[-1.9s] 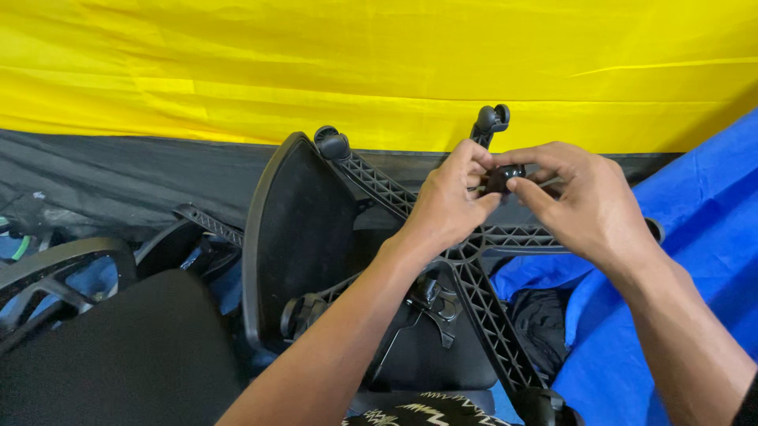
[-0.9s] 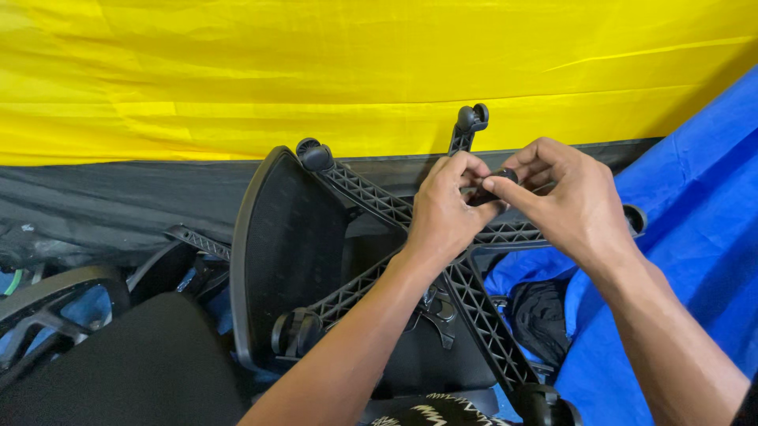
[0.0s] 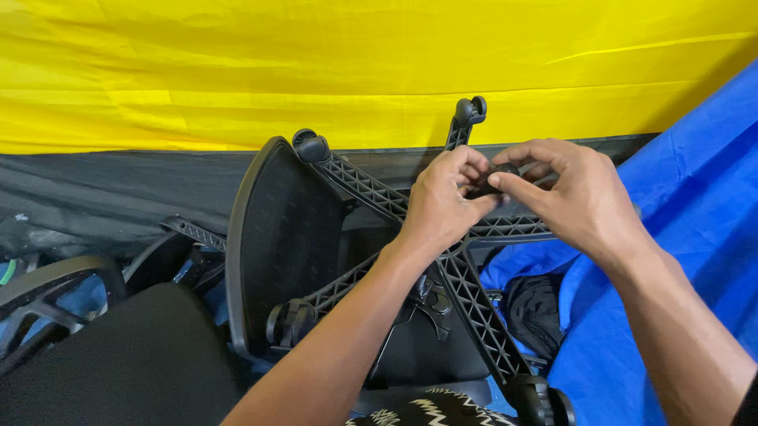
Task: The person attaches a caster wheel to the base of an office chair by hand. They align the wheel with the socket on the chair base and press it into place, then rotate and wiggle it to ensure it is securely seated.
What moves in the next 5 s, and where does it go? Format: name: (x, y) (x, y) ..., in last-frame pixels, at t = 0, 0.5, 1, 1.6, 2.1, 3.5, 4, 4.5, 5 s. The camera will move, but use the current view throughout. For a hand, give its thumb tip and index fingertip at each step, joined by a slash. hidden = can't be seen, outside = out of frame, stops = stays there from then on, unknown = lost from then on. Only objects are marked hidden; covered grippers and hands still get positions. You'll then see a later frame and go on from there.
glossy black-handled screwdriver: (495, 178) (493, 176) (494, 171) (495, 174) (512, 186) (514, 183) stops
left hand: (505, 199)/(488, 172) (503, 194)/(480, 165) (505, 188)/(480, 164) (506, 199)/(487, 170) (515, 211)/(507, 183) (513, 211)/(510, 186) (512, 207)/(505, 184) (510, 207)/(494, 180) (501, 206)/(495, 187)
right hand: (499, 181)/(502, 162) (500, 181)/(504, 156) (508, 186)/(498, 158) (496, 179)/(515, 156) (513, 173)/(525, 168) (519, 187)/(525, 170) (517, 188)/(543, 175) (513, 184)/(525, 161) (526, 178)/(530, 157)

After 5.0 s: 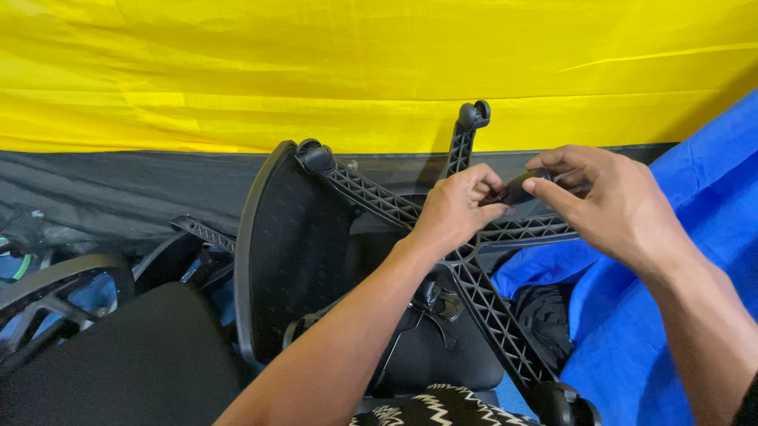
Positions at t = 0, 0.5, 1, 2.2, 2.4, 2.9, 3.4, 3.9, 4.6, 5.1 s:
glossy black-handled screwdriver: (521, 186) (521, 189) (512, 190) (515, 176) (522, 180) (525, 186) (533, 228) (525, 213) (514, 201) (524, 210)
left hand: (507, 212)/(502, 193) (500, 215)/(503, 196) (491, 216)/(495, 198) (497, 208)/(507, 192) (494, 211)/(513, 190) (502, 217)/(507, 198) (505, 241)/(519, 222) (492, 230)/(503, 214) (505, 227)/(499, 201) (503, 232)/(505, 207)
right hand: (534, 186)/(538, 164) (521, 195)/(528, 157) (516, 200)/(518, 169) (509, 187)/(519, 163) (517, 180)/(526, 171) (527, 171)/(550, 178) (537, 243)/(545, 218) (532, 228)/(531, 195) (517, 209)/(549, 202) (524, 211)/(547, 206)

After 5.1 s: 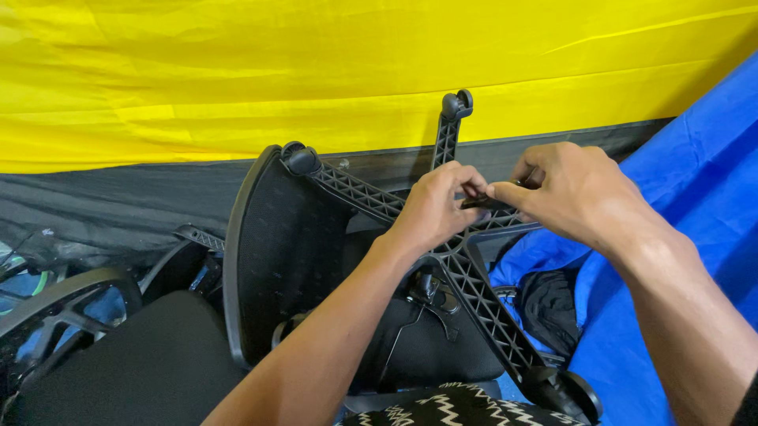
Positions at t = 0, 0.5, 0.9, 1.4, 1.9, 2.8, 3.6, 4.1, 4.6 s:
glossy black-handled screwdriver: (501, 193) (504, 190) (505, 192) (505, 188) (506, 194) (517, 206) (508, 210) stops
left hand: (484, 216)/(484, 192) (482, 215)/(478, 190) (489, 213)/(485, 190) (488, 216)/(483, 190) (490, 216)/(493, 191) (488, 221)/(501, 192) (491, 234)/(496, 204) (488, 232)/(494, 204) (496, 232)/(507, 208)
right hand: (498, 194)/(525, 187) (502, 206)/(508, 176) (504, 192)/(534, 192) (516, 199)/(547, 196) (501, 209)/(525, 180) (509, 210)/(526, 186) (498, 224)/(525, 190) (493, 233)/(519, 207) (503, 224)/(521, 205)

